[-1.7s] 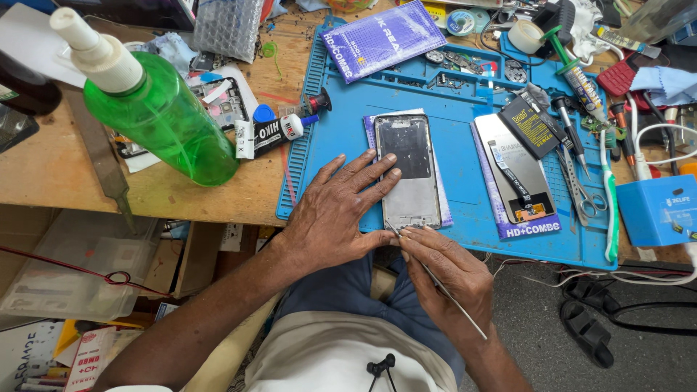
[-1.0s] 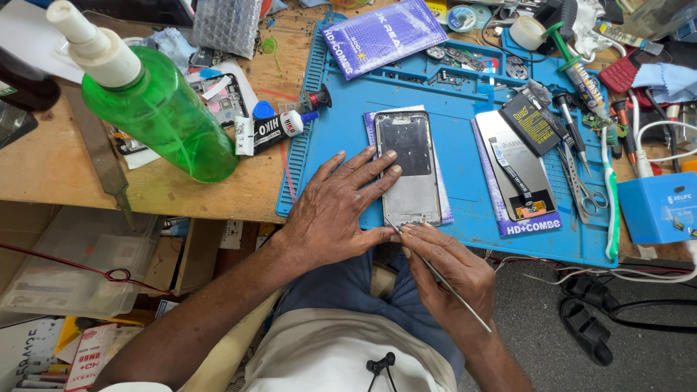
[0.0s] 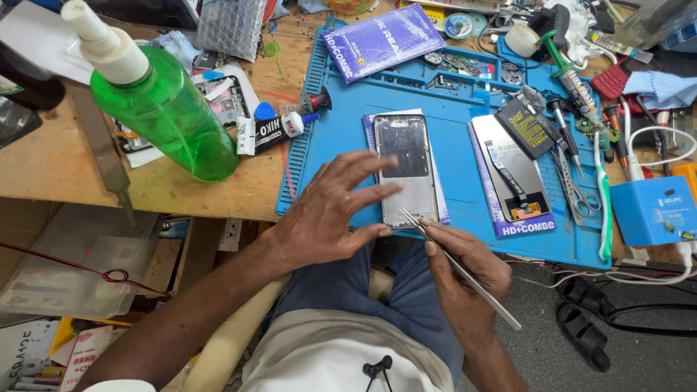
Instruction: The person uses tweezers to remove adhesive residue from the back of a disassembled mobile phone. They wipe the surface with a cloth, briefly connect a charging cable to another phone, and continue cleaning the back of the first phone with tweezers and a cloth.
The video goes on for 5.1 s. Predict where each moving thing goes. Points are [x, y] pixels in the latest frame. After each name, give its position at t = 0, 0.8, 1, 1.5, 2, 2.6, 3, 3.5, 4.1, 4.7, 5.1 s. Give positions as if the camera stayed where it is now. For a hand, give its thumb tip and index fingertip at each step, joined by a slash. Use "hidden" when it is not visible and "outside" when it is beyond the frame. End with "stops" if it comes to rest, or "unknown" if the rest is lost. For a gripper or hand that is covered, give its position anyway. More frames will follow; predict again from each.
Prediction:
metal tweezers: [461, 269] [458, 281] [445, 277] [440, 274] [450, 261] [462, 265] [461, 265] [486, 274] [435, 191] [425, 192] [421, 191]
left hand: [388, 238]/[398, 184] [380, 210]/[385, 202] [379, 206]/[385, 199] [375, 216]/[383, 199] [375, 217]/[385, 203] [379, 213]/[382, 201] [377, 201]/[388, 189] [326, 293]/[311, 289] [370, 222]/[374, 171] stops
right hand: [431, 243]/[431, 229] [423, 249]/[424, 234] [410, 252]/[410, 236] [406, 250]/[404, 234] [420, 242]/[419, 229] [430, 240]/[434, 225] [429, 242]/[433, 227] [450, 246]/[452, 228] [400, 175]/[397, 156] [394, 176]/[391, 157] [391, 176]/[388, 157]

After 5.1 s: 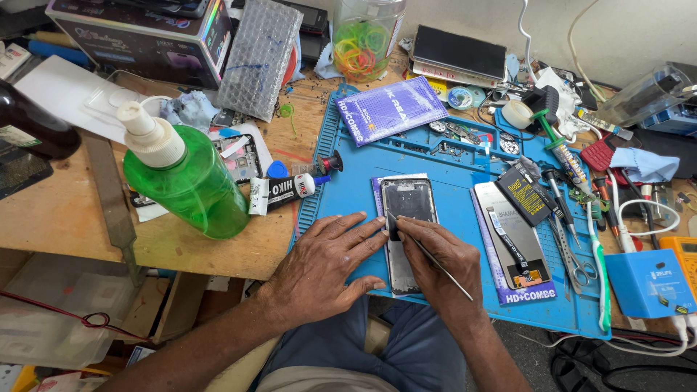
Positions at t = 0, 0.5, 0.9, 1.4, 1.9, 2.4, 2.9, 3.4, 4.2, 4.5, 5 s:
metal tweezers: [431, 258] [437, 257] [432, 257] [458, 259] [446, 293] [445, 292] [443, 290] [450, 248] [437, 248] stops
disassembled phone frame: [409, 236] [410, 237] [410, 237] [415, 243] [423, 250] [423, 250] [423, 250] [423, 245] [418, 243] stops
left hand: [381, 286]/[381, 234] [379, 286]/[381, 233] [382, 285]/[381, 233] [383, 285]/[387, 239] [394, 214]/[391, 207] [385, 206]/[394, 194] [393, 178]/[386, 175] [391, 240]/[391, 186] [390, 247]/[385, 176] stops
right hand: [402, 241]/[400, 223] [406, 236]/[404, 220] [401, 237]/[401, 220] [419, 236]/[420, 217] [418, 271]/[420, 254] [413, 271]/[417, 252] [414, 272]/[417, 252] [414, 233]/[412, 216] [405, 233]/[404, 216] [407, 225]/[408, 209] [405, 229]/[404, 214]

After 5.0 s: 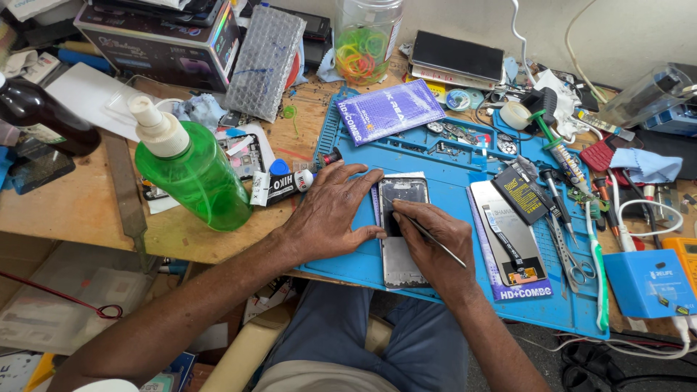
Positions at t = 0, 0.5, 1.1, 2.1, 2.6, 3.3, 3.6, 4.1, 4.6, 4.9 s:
metal tweezers: [427, 234] [442, 232] [444, 267] [483, 295] [471, 313] [518, 351] [499, 340] [473, 335] [470, 331] [464, 328]
disassembled phone frame: [406, 232] [407, 232] [413, 235] [413, 235] [405, 237] [418, 229] [397, 225] stops
left hand: [382, 237]/[376, 169] [382, 227]/[381, 176] [376, 191]/[381, 184] [320, 210]/[331, 201] [378, 270]/[407, 223] [405, 302]/[432, 261] [394, 293]/[425, 259] stops
right hand: [397, 220]/[396, 205] [407, 212]/[407, 198] [411, 243]/[413, 227] [454, 271]/[462, 241] [448, 285]/[462, 242] [492, 339]/[497, 314] [472, 317]/[480, 295] [450, 307]/[452, 289] [446, 307]/[447, 288] [444, 304]/[445, 286]

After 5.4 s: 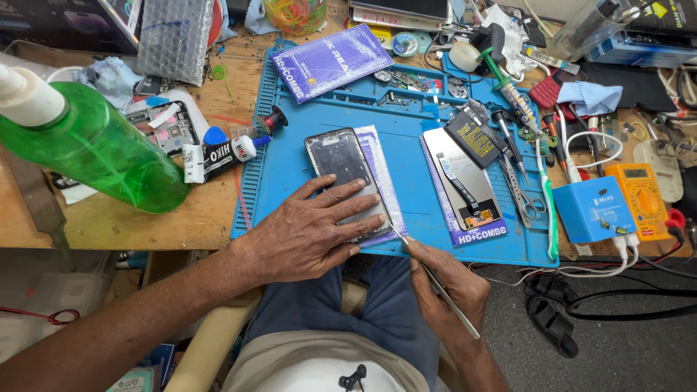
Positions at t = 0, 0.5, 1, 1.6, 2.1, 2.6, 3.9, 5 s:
metal tweezers: [435, 281] [430, 280] [428, 280] [447, 277] [434, 282] [432, 282] [449, 280] [490, 265]
left hand: [356, 252]/[383, 216] [352, 250]/[381, 215] [353, 250]/[381, 217] [379, 226]/[383, 215] [380, 218]/[381, 211] [377, 217]/[377, 212] [367, 212]/[380, 201] [290, 296]/[306, 273]
right hand: [413, 260]/[413, 242] [410, 258]/[410, 242] [408, 258]/[409, 239] [424, 254]/[424, 238] [412, 259]/[412, 241] [409, 260]/[409, 243] [428, 258]/[428, 242] [464, 247]/[466, 227]

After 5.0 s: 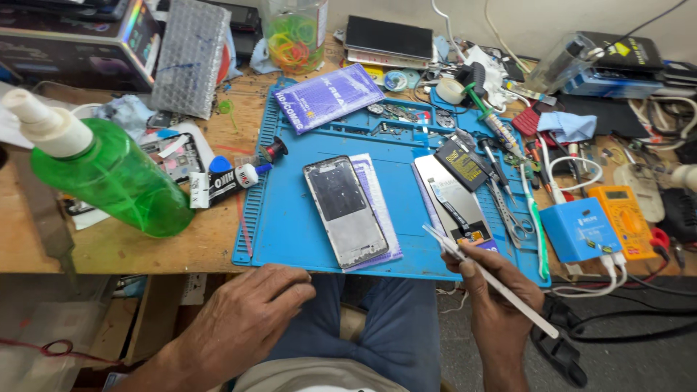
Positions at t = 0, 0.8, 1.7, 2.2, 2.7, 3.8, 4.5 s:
metal tweezers: [490, 280] [422, 289] [416, 243] [412, 237] [391, 191] [396, 195] [496, 264]
disassembled phone frame: [345, 212] [348, 202] [344, 202] [344, 200] [346, 202] [347, 206] [361, 208]
left hand: [295, 313]/[310, 290] [359, 272]/[375, 234] [364, 273]/[374, 235] [363, 272]/[374, 235] [364, 274]/[372, 240] [359, 279]/[374, 243] [338, 232]/[355, 148]
right hand: [464, 262]/[465, 243] [402, 266]/[403, 249] [392, 231]/[393, 219] [381, 203]/[381, 190] [369, 184]/[367, 172] [371, 186]/[367, 175] [503, 233]/[464, 223]

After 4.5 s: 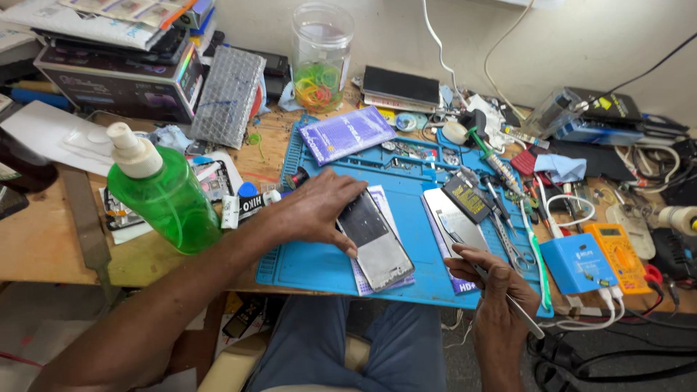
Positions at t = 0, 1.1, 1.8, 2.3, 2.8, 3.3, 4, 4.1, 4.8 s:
metal tweezers: [499, 291] [460, 319] [428, 308] [423, 301] [420, 294] [421, 283] [417, 286] [416, 287] [397, 283]
disassembled phone frame: [370, 236] [367, 243] [360, 248] [360, 248] [355, 252] [354, 248] stops
left hand: [348, 259]/[366, 182] [361, 282]/[386, 242] [359, 282]/[379, 243] [360, 284]/[376, 243] [358, 282]/[372, 245] [354, 282]/[371, 245] [351, 282]/[376, 241] [352, 278]/[377, 239] [349, 274]/[372, 241]
right hand: [504, 262]/[467, 253] [440, 298]/[444, 282] [411, 287]/[411, 269] [406, 274]/[408, 256] [402, 262]/[403, 247] [404, 256]/[405, 240] [402, 263]/[404, 248] [402, 265]/[405, 250] [387, 257]/[388, 239]

